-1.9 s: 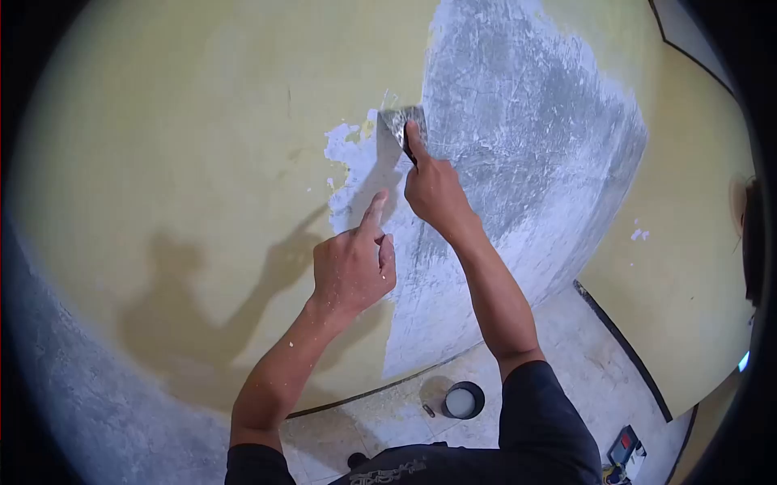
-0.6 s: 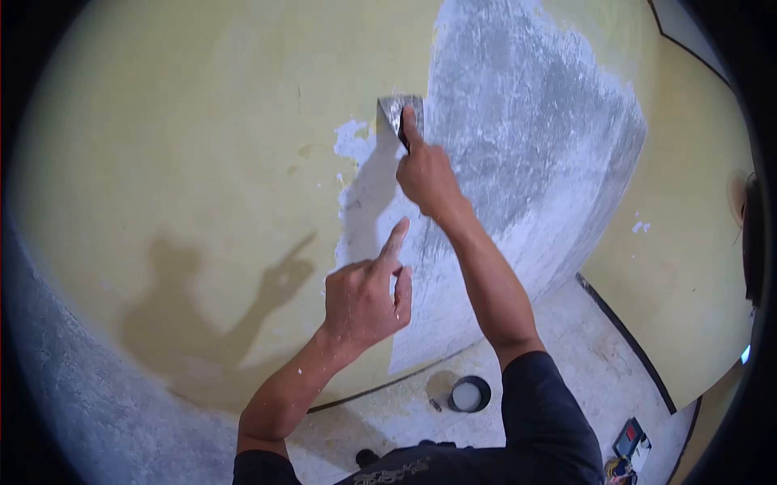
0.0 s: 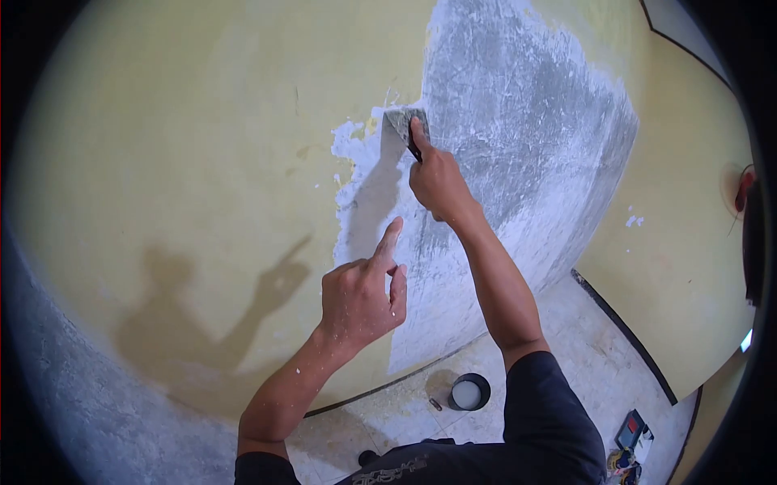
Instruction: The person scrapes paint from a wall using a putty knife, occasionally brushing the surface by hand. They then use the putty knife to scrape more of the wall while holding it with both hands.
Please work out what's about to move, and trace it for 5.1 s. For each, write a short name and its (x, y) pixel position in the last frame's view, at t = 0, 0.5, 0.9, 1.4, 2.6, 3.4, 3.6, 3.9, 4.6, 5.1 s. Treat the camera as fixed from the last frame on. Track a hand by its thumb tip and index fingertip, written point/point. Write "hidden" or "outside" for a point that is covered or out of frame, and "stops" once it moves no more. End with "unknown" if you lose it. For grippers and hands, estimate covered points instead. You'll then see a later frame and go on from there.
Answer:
metal putty knife with wooden handle: (416, 142) (424, 135) (424, 150) (415, 131) (400, 140) (462, 374) (466, 375) (452, 360) (376, 168) (370, 183)
left hand: (396, 273)/(396, 222) (416, 280)/(419, 229) (418, 287)/(419, 235) (443, 279)/(451, 231) (407, 297)/(404, 250) (400, 115)/(370, 73) (371, 226)/(355, 188) (380, 366)/(368, 347) (320, 386)/(317, 368) (310, 391)/(313, 368)
right hand: (425, 166)/(420, 123) (433, 163)/(424, 122) (434, 173)/(426, 128) (423, 157)/(416, 109) (403, 171)/(403, 118) (465, 386)/(460, 369) (467, 382)/(465, 365) (455, 369)/(448, 352) (375, 189)/(366, 155) (370, 203)/(363, 169)

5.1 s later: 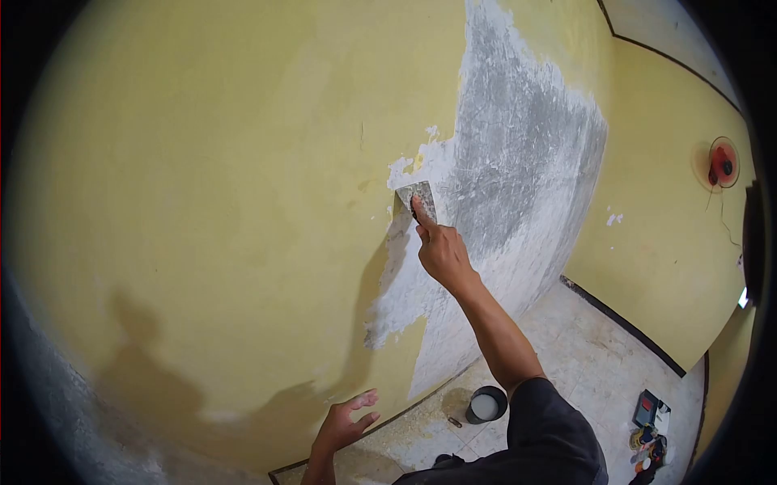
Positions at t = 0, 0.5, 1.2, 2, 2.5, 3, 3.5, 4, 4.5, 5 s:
metal putty knife with wooden handle: (422, 212) (419, 210) (420, 196) (424, 189) (426, 183) (429, 197) (432, 200) (431, 198) (473, 197) (485, 350)
left hand: (378, 416)/(374, 394) (387, 424)/(381, 397) (376, 433)/(367, 406) (384, 439)/(374, 409) (384, 437)/(374, 407) (387, 451)/(375, 420) (397, 448)/(386, 415) (410, 446)/(396, 411) (439, 383)/(421, 356) (428, 192)/(405, 150)
right hand: (424, 230)/(416, 200) (421, 224)/(414, 194) (417, 215)/(417, 181) (422, 206)/(421, 178) (424, 198)/(422, 170) (428, 209)/(425, 180) (430, 210)/(427, 180) (433, 208)/(431, 179) (468, 206)/(482, 173) (485, 358)/(477, 351)

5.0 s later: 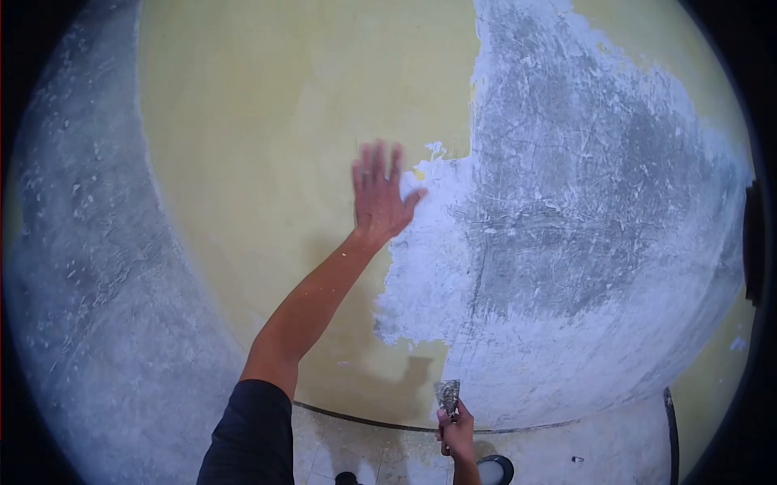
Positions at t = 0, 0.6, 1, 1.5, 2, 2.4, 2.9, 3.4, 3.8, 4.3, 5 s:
metal putty knife with wooden handle: (450, 405) (450, 368) (405, 216) (399, 217) (413, 204) (411, 194) (418, 215) (425, 173) (431, 181) (433, 200) (410, 356)
left hand: (430, 211)/(414, 165) (363, 331)/(366, 313) (320, 399)/(328, 387) (292, 400)/(301, 389) (313, 407)/(324, 396) (301, 409)/(311, 394) (299, 411)/(309, 396) (312, 418)/(322, 403) (322, 429)/(333, 412) (308, 401)/(316, 385) (353, 321)/(362, 282)
right hand: (440, 411)/(444, 401) (442, 378)/(453, 357) (401, 232)/(408, 206) (394, 232)/(397, 203) (409, 223)/(414, 194) (404, 212)/(410, 181) (414, 231)/(418, 200) (420, 194)/(424, 162) (430, 207)/(431, 174) (432, 215)/(432, 183) (398, 365)/(434, 346)

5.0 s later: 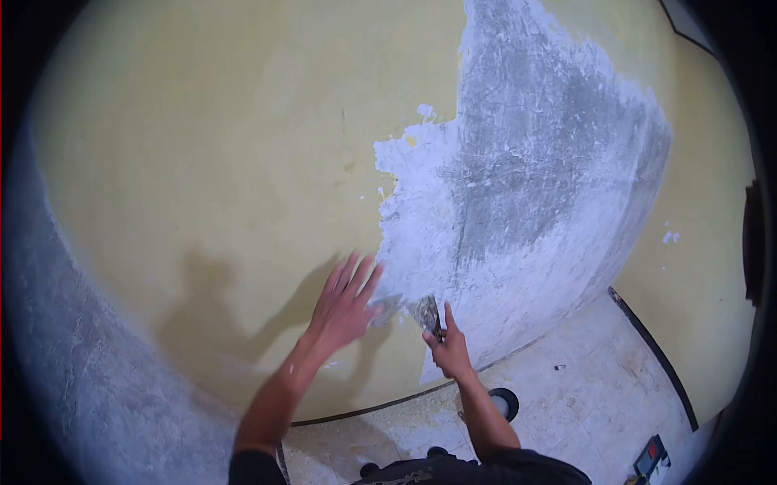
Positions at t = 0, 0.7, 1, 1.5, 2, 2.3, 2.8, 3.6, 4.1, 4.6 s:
metal putty knife with wooden handle: (431, 324) (462, 321) (450, 305) (456, 255) (437, 171) (430, 165) (426, 164) (426, 165) (420, 162) (408, 185)
left hand: (379, 311)/(379, 266) (417, 269)/(400, 229) (439, 304)/(427, 292) (396, 242)/(388, 222) (355, 177)/(359, 161) stops
right hand: (425, 337)/(448, 305) (458, 331)/(469, 300) (444, 314)/(459, 283) (462, 272)/(462, 239) (442, 193)/(431, 163) (435, 188)/(424, 158) (426, 186)/(420, 154) (425, 184)/(424, 150) (418, 183)/(418, 146) (410, 208)/(403, 173)

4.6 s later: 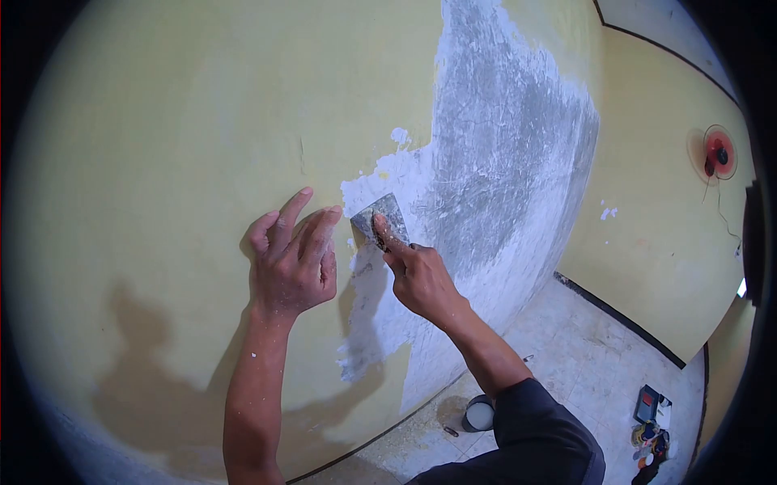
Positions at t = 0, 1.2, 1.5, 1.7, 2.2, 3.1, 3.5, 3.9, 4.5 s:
metal putty knife with wooden handle: (386, 230) (377, 193) (420, 239) (412, 218) (397, 205) (486, 431) (494, 421) (467, 374) (399, 275)
left hand: (323, 242)/(334, 208) (319, 243)/(333, 198) (327, 239)/(338, 188) (320, 241)/(331, 196) (325, 246)/(336, 199) (410, 179)/(413, 128) (397, 327)/(348, 312) (457, 373)/(440, 364) (386, 272)/(400, 284)
right hand: (391, 258)/(378, 217) (377, 218)/(374, 170) (421, 265)/(424, 221) (414, 241)/(411, 204) (398, 227)/(389, 186) (486, 438)/(484, 432) (495, 423)/(492, 425) (466, 375)/(467, 385) (400, 276)/(404, 284)

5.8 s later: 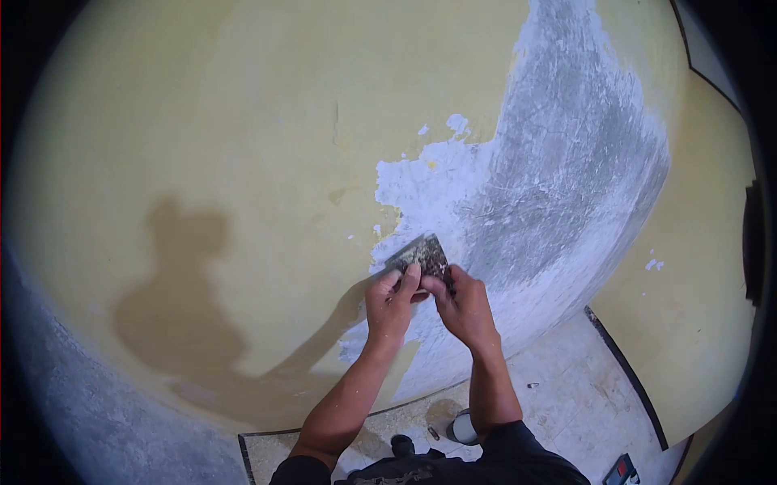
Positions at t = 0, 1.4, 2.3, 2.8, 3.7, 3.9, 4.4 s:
metal putty knife with wooden handle: (429, 267) (473, 207) (458, 224) (466, 215) (457, 223) (462, 221) (455, 228)
left hand: (412, 265)/(424, 277) (346, 168)/(358, 158) (343, 176)/(350, 158) (342, 173)/(350, 150) (342, 174)/(344, 143) (341, 175)/(344, 139) (338, 177)/(343, 136)
right hand: (428, 284)/(441, 286) (540, 184)/(537, 201) (519, 207)/(519, 231) (534, 198)/(528, 225) (507, 200)/(512, 219) (529, 207)/(529, 228) (504, 209)/(503, 228)

